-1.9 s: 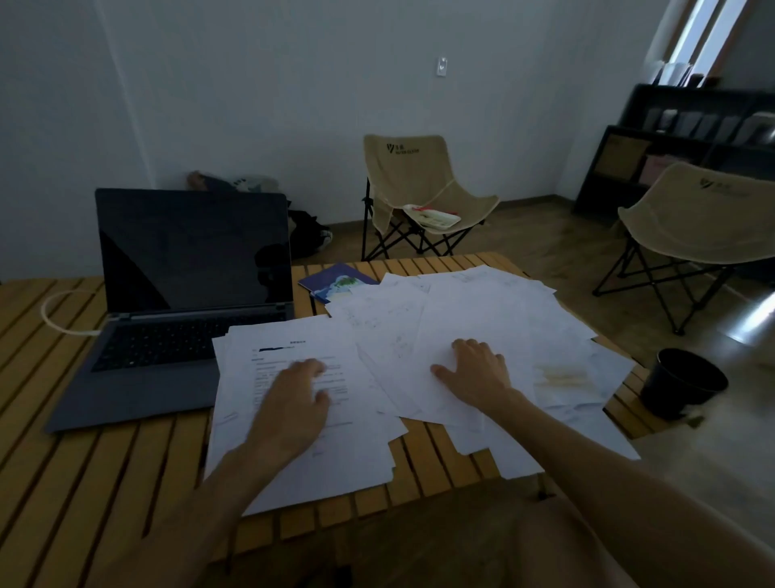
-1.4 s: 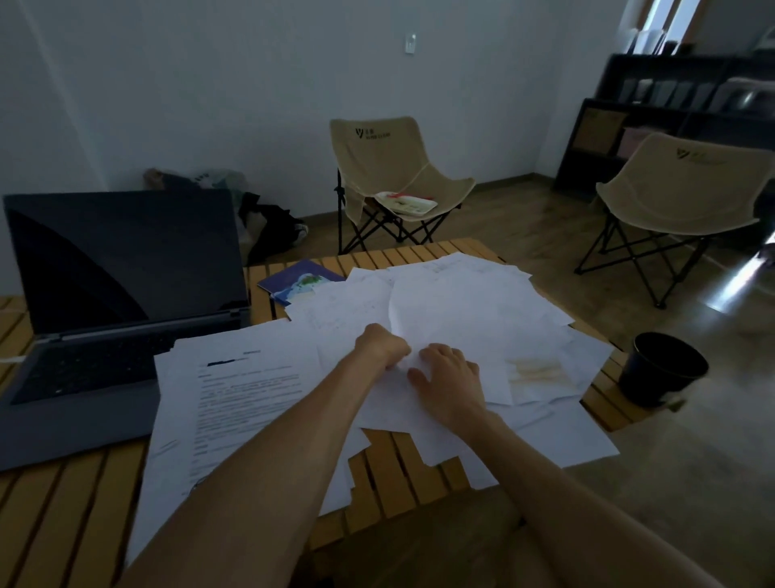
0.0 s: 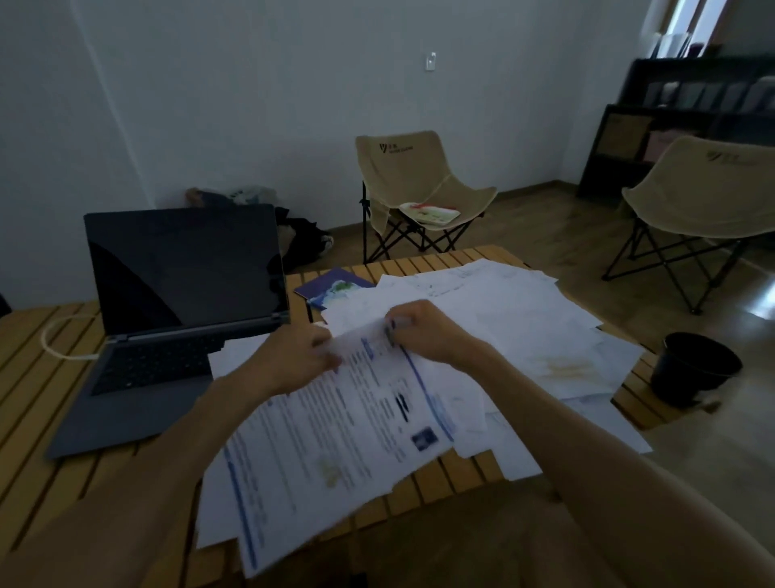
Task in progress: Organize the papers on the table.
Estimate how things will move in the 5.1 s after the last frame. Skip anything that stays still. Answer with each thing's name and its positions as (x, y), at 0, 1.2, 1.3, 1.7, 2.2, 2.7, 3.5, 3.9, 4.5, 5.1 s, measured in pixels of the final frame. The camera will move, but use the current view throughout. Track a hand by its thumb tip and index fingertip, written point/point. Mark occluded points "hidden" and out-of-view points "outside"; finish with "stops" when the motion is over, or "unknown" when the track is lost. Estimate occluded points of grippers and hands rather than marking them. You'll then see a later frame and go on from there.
resume sheet with blue stripes: (333, 436) (256, 430) (256, 430) (256, 430) hidden hidden hidden hidden hidden hidden
blank white sheet: hidden (453, 332) (453, 307) (356, 356) (300, 410) (304, 413) (304, 413) (304, 413) hidden hidden
printed text pages: hidden (351, 349) (351, 349) (351, 349) (351, 349) (400, 342) (299, 352) (334, 371) (292, 416) (296, 422)
printed text sheet: hidden hidden hidden hidden hidden (443, 409) (443, 409) (443, 409) (443, 409) (422, 360)
left hand: (343, 354)/(323, 359) (254, 408)/(264, 369) (260, 396)/(265, 365) (247, 315)/(278, 341) (258, 395)/(263, 345) (289, 392)/(291, 368) (350, 348)/(375, 340) (277, 347)/(282, 361) (226, 392)/(221, 398) (250, 394)/(244, 370)
right hand: (393, 331)/(392, 340) (507, 323)/(503, 328) (521, 291)/(516, 290) (412, 364)/(407, 361) (445, 355)/(489, 330) (480, 323)/(483, 333) (383, 300)/(364, 311) (390, 344)/(379, 346) (431, 369)/(477, 353) (450, 360)/(489, 345)

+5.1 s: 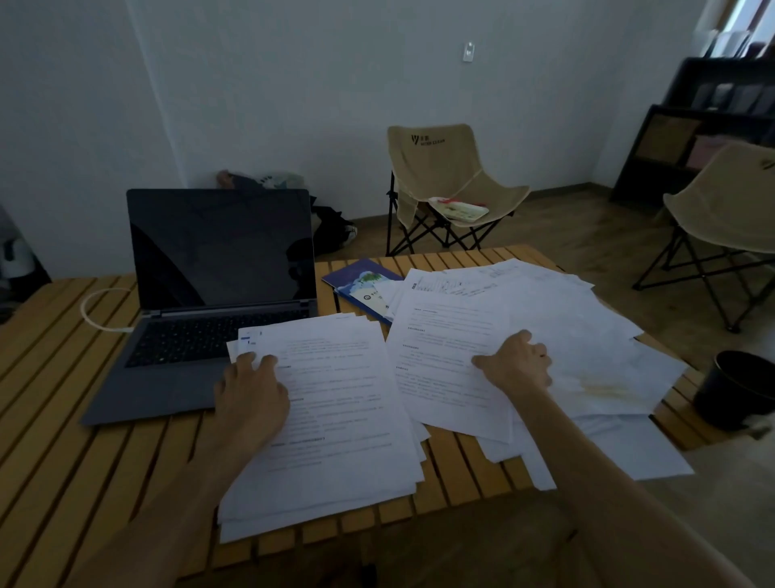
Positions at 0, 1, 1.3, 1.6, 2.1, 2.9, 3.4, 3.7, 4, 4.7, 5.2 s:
stack of white documents: (320, 509) (323, 419) (324, 416) (311, 319) (301, 312) (303, 322) (291, 335) (293, 330) (289, 316) (282, 410) (283, 405)
printed text sheet: (451, 358) (343, 410) (339, 411) (330, 324) (325, 316) (322, 324) (313, 336) (315, 331) (313, 318) (286, 407) (274, 397)
stained resume sheet with photo: (569, 358) (569, 358) (569, 358) (569, 358) (569, 358) (569, 358) (569, 358) (569, 358) (569, 358) (569, 358) (537, 355)
left hand: (278, 378)/(273, 354) (247, 379)/(250, 389) (290, 358)/(287, 346) (267, 290)/(272, 263) (265, 270)/(267, 244) (262, 274)/(262, 241) (247, 277)/(262, 259) (242, 260)/(248, 235) (241, 267)/(250, 245) (252, 375)/(227, 367) (453, 362)/(449, 369)
right hand: (480, 360)/(520, 348) (396, 380)/(399, 377) (384, 393)/(385, 359) (385, 366)/(379, 350) (367, 373)/(366, 346) (365, 388)/(362, 358) (376, 385)/(361, 355) (382, 379)/(366, 348) (378, 380)/(360, 352) (374, 426)/(377, 434) (518, 375)/(542, 358)

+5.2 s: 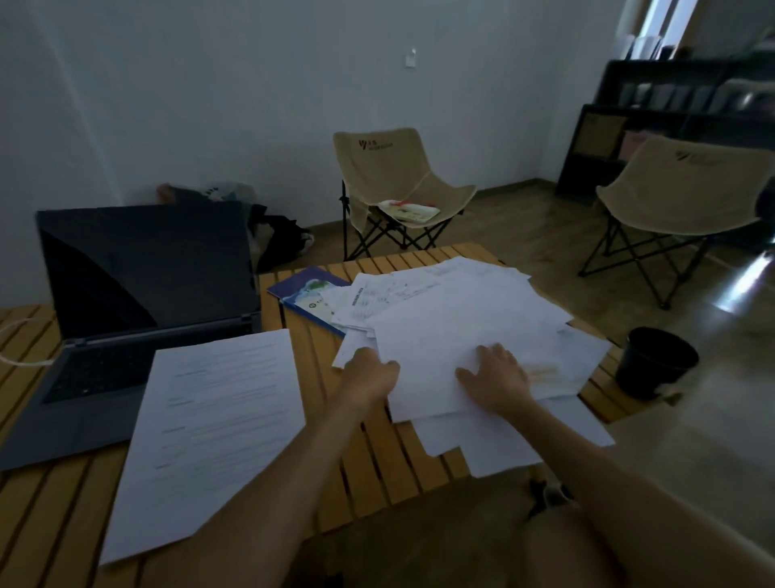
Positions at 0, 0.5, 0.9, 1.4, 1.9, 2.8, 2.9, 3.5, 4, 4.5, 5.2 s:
stained resume sheet with photo: (460, 349) (406, 319) (344, 368) (306, 376) (187, 426) (165, 463) (165, 463) (165, 463) (165, 463) (165, 463) hidden
printed text sheet: hidden hidden (482, 318) (482, 318) (482, 318) (453, 322) (403, 317) (315, 375) (299, 351) (268, 374) (238, 420)
left hand: (394, 363)/(390, 371) (330, 312)/(324, 322) (294, 427)/(314, 418) (256, 434)/(274, 438) (134, 553)/(161, 532) (277, 420)/(277, 396) (283, 411)/(268, 365) (232, 367)/(236, 373) (183, 348)/(162, 312) (192, 369)/(186, 387) (171, 396)/(158, 365)
right hand: (459, 369)/(483, 350) (476, 340)/(490, 327) (437, 292)/(393, 310) (372, 344)/(361, 338) (278, 364)/(289, 361) (407, 352)/(398, 352) (376, 351)/(367, 355) (405, 319)/(396, 320) (361, 354)/(363, 351) (292, 411)/(302, 389) (346, 350)/(321, 334)

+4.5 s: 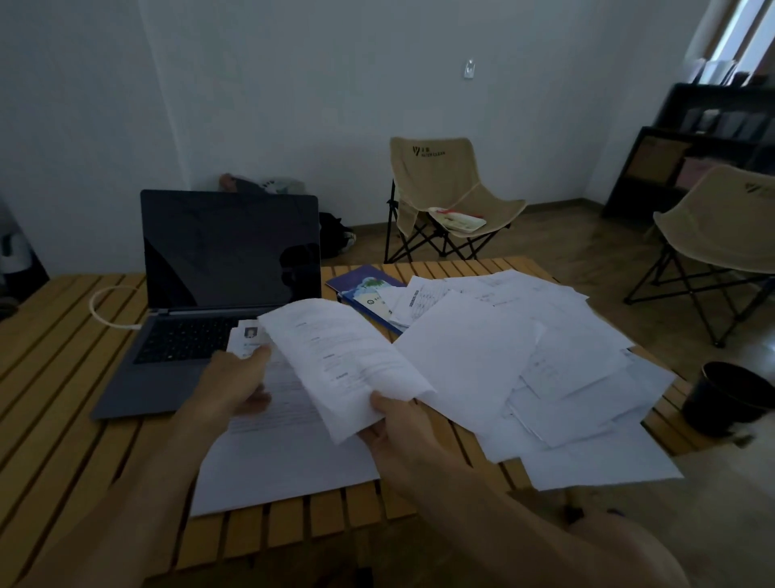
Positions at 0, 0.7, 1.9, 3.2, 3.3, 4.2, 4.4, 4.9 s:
printed text sheet: (339, 361) (304, 401) (308, 399) hidden hidden hidden hidden hidden
white sheet with faint print: (466, 358) (466, 358) (405, 300) (319, 390) (270, 378) stops
sheet with sparse handwriting: (551, 321) (551, 321) (551, 321) (522, 323) (526, 323) (372, 385) (373, 390) (365, 396)
printed form with table: (418, 301) (418, 301) (418, 301) (418, 301) (418, 301) (418, 301) (459, 299) (458, 306)
left hand: (272, 348)/(262, 364) (248, 371)/(237, 341) (280, 360)/(269, 347) (313, 361)/(305, 332) (352, 375)/(347, 345) (324, 361)/(303, 320) (325, 363)/(309, 305) (342, 385)/(353, 375)
right hand: (364, 400)/(371, 380) (408, 348)/(383, 330) (454, 283)/(433, 259) (496, 350)/(517, 343) (511, 353)/(519, 346) (467, 341)/(484, 335) (460, 344)/(480, 340) (447, 337)/(473, 329)

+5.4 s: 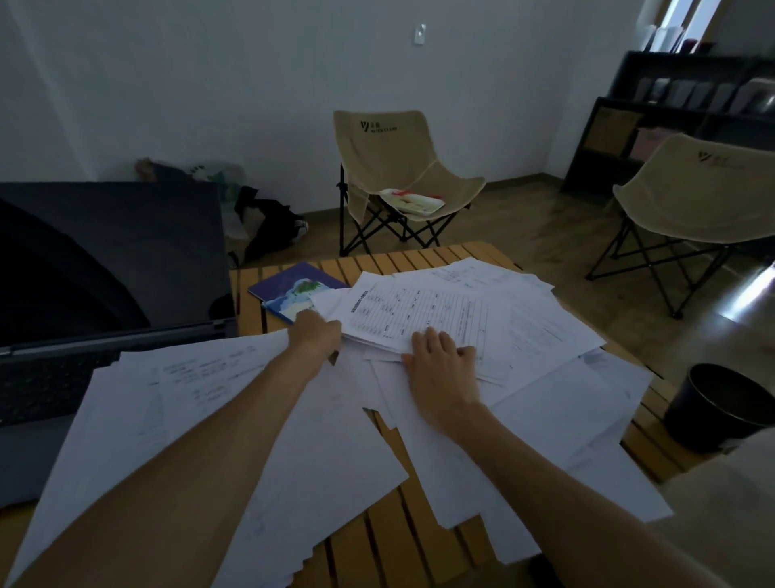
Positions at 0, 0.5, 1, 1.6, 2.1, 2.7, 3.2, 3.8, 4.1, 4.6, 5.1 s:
printed form with table: (418, 318) (422, 279) (289, 420) (278, 442) (278, 442) (278, 442) hidden hidden hidden hidden hidden
printed text sheet: (533, 337) (533, 337) (533, 337) (503, 334) (513, 328) (351, 364) (303, 458) (297, 466) stops
sheet with red and black handwriting: hidden hidden (466, 279) (466, 279) (466, 279) (466, 279) (466, 279) (464, 299) (461, 304) (482, 318) (485, 279)
left hand: (330, 325)/(320, 323) (356, 235)/(352, 244) (189, 322)/(192, 315) (427, 322)/(408, 301) (439, 315)/(426, 305) (247, 297)/(250, 289) (289, 367)/(276, 323) (317, 411)/(316, 368) (317, 392)/(313, 378) (380, 314)/(383, 322) (396, 264)/(399, 251)
right hand: (408, 356)/(417, 333) (472, 321)/(511, 283) (378, 461)/(374, 467) (501, 371)/(519, 347) (502, 366)/(525, 342) (430, 362)/(422, 362) (368, 439)/(396, 451) (448, 329)/(468, 314) (460, 341)/(462, 338) (475, 366)/(475, 356) (539, 331)/(585, 303)

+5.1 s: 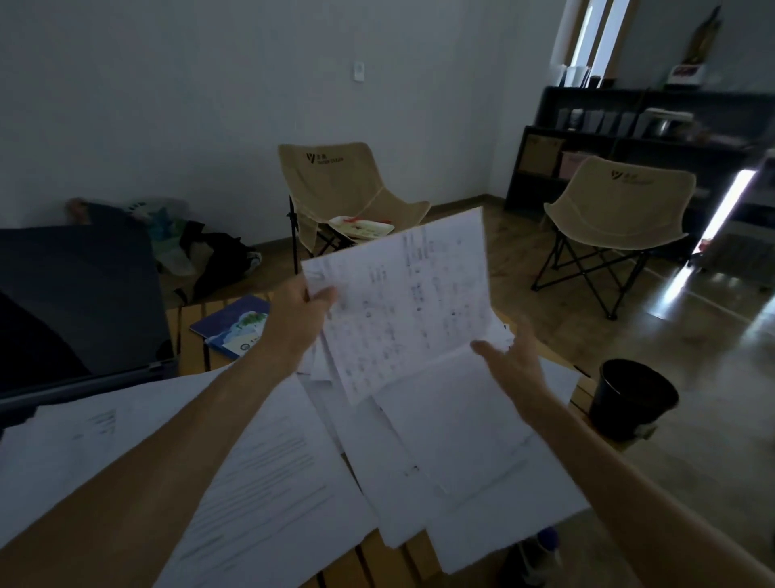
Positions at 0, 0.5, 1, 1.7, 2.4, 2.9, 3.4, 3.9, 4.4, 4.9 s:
sheet with red and black handwriting: (406, 301) (312, 414) (257, 490) (81, 519) (195, 528) outside outside outside outside hidden
printed text sheet: hidden hidden hidden (433, 327) (433, 327) (396, 342) (322, 424) (270, 431) (298, 404) (299, 415)
letter with round stamp: hidden hidden hidden hidden hidden hidden hidden hidden (187, 456) (185, 476)
left hand: (332, 291)/(335, 279) (224, 308)/(232, 281) (213, 388)/(224, 351) (146, 340)/(150, 327) (197, 395)/(192, 371) (295, 381)/(303, 399) (258, 390)/(270, 392) (201, 393)/(217, 384) (169, 381)/(194, 370) (153, 381)/(115, 330)
right hand: (472, 343)/(511, 314) (458, 387)/(437, 369) (407, 400)/(394, 374) (401, 370)/(393, 381) (368, 382)/(385, 365) (390, 380)/(388, 392) (391, 362)/(413, 320) (365, 384)/(355, 398) (376, 379)/(364, 383) (372, 387)/(360, 389)

